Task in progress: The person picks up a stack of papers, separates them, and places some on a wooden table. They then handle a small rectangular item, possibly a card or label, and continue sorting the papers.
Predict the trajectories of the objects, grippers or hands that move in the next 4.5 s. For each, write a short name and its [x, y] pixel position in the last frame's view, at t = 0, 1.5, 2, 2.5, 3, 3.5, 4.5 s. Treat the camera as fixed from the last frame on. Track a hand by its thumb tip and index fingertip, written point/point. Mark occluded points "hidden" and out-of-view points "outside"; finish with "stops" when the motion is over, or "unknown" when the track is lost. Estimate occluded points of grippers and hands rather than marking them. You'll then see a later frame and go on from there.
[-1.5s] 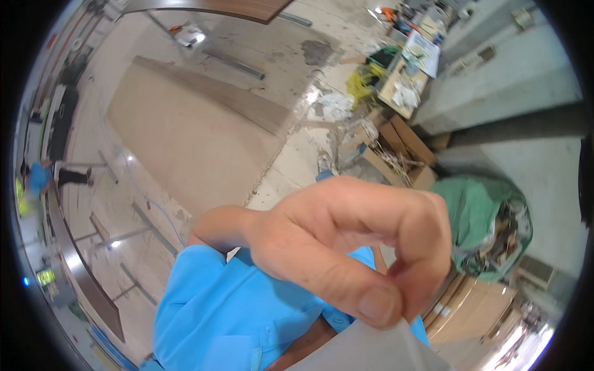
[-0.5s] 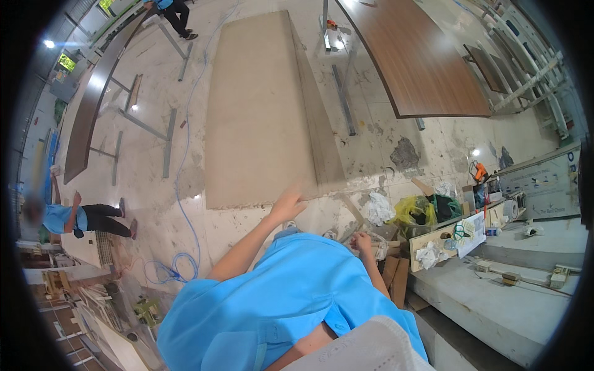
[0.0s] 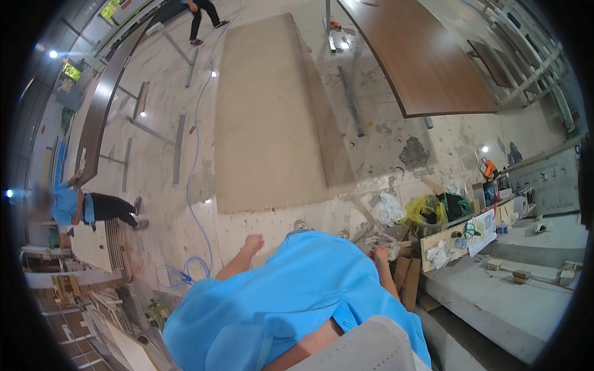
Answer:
white printed label strip: hidden hidden hidden [98, 191] [98, 191] [98, 191] [121, 205]
left hand: [262, 235]/[262, 237] [315, 259]/[310, 256] [266, 237]/[268, 239] [153, 218]/[157, 219] [142, 202]/[149, 203] [131, 206]/[142, 211] [132, 211]/[135, 208]
right hand: [372, 245]/[371, 248] [331, 199]/[331, 200] [351, 175]/[352, 176] [296, 188]/[298, 188] [260, 168]/[264, 172] [237, 141]/[241, 143] [260, 242]/[262, 244]

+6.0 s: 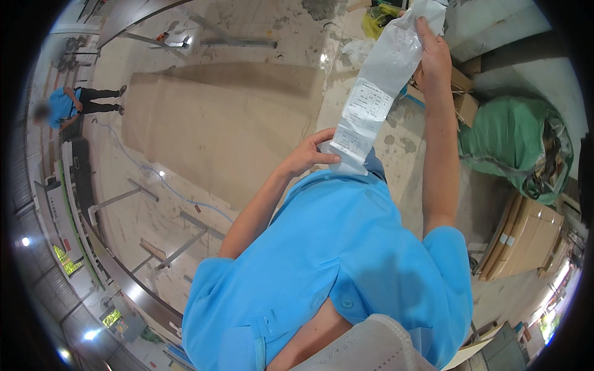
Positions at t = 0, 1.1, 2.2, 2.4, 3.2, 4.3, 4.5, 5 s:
white printed label strip: [373, 96] outside [408, 9] outside outside outside outside outside
torn white paper scrap: hidden hidden [429, 66] [412, 64] [422, 80] stops
left hand: [340, 161]/[347, 134] [409, 1]/[408, 8] outside outside outside [396, 49]/[388, 46] [392, 51]/[387, 51] outside
right hand: [419, 23]/[405, 17] outside [444, 29]/[450, 36] [439, 9]/[439, 9] [381, 52]/[372, 53] [399, 41]/[401, 53] [394, 52]/[392, 61] [453, 25]/[458, 24]

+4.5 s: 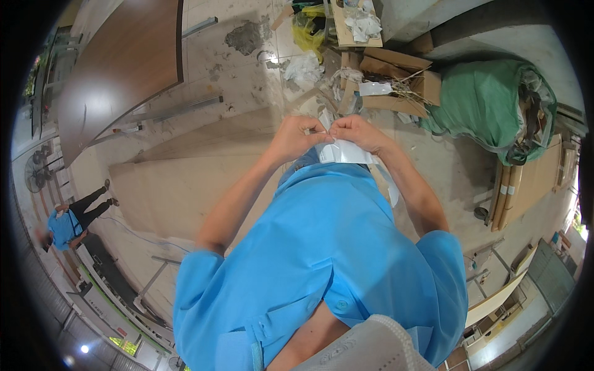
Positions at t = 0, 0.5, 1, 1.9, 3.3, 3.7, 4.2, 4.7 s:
white printed label strip: [340, 151] [290, 78] [262, 82] [150, 83] [143, 17] [127, 15] outside [142, 5]
left hand: [327, 138]/[323, 137] [262, 49]/[265, 55] [211, 61]/[217, 62] [125, 110]/[128, 109] [118, 25]/[121, 27] [109, 20]/[112, 28] [107, 20]/[109, 27] [124, 20]/[131, 20]
right hand: [330, 132]/[331, 140] [389, 28]/[395, 21] [257, 77]/[255, 80] [230, 65]/[231, 74] outside outside outside outside

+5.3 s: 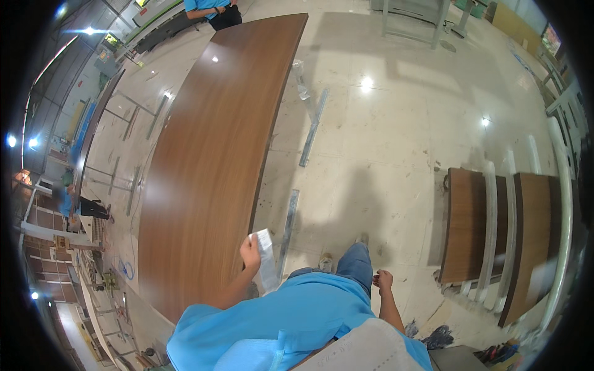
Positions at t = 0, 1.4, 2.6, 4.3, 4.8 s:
white printed label strip: [265, 258] [282, 24] hidden hidden hidden
left hand: [256, 235]/[257, 240] [262, 15]/[264, 20] unknown
right hand: [378, 271]/[376, 272] [387, 91]/[388, 95] [381, 74]/[380, 78] unknown

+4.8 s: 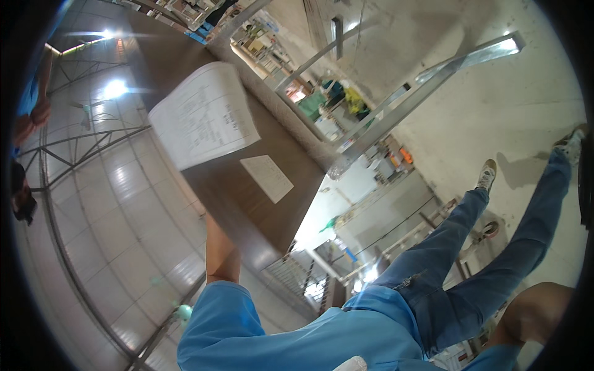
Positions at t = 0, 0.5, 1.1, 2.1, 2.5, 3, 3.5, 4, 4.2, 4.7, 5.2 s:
white printed label strip: hidden [259, 61] [228, 67] [222, 227] [229, 238] [239, 245] [277, 271] [328, 321] [335, 306] [314, 332] [276, 293]

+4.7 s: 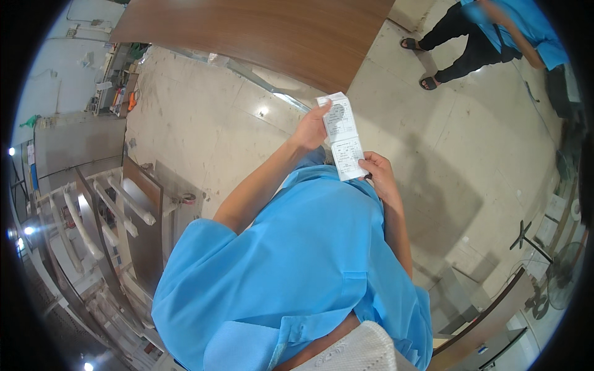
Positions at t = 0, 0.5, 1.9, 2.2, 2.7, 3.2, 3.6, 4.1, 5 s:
white printed label strip: [343, 135] [344, 115] [332, 119] [301, 117] [215, 127] [164, 124] [130, 110] [116, 95] [100, 62]
left hand: [324, 99]/[343, 103] [338, 93]/[344, 89] [319, 95]/[325, 92] [280, 98]/[286, 93] [194, 117]/[198, 112] [149, 122]/[151, 117] [127, 111]/[129, 107] [113, 94]/[117, 92] [99, 64]/[101, 63]
right hand: [361, 160]/[356, 158] [364, 154]/[359, 152] [358, 158]/[354, 156] [336, 150]/[334, 149] [254, 140]/[255, 141] [193, 124]/[196, 125] [146, 101]/[151, 100] [111, 87]/[113, 87] [99, 57]/[100, 57]

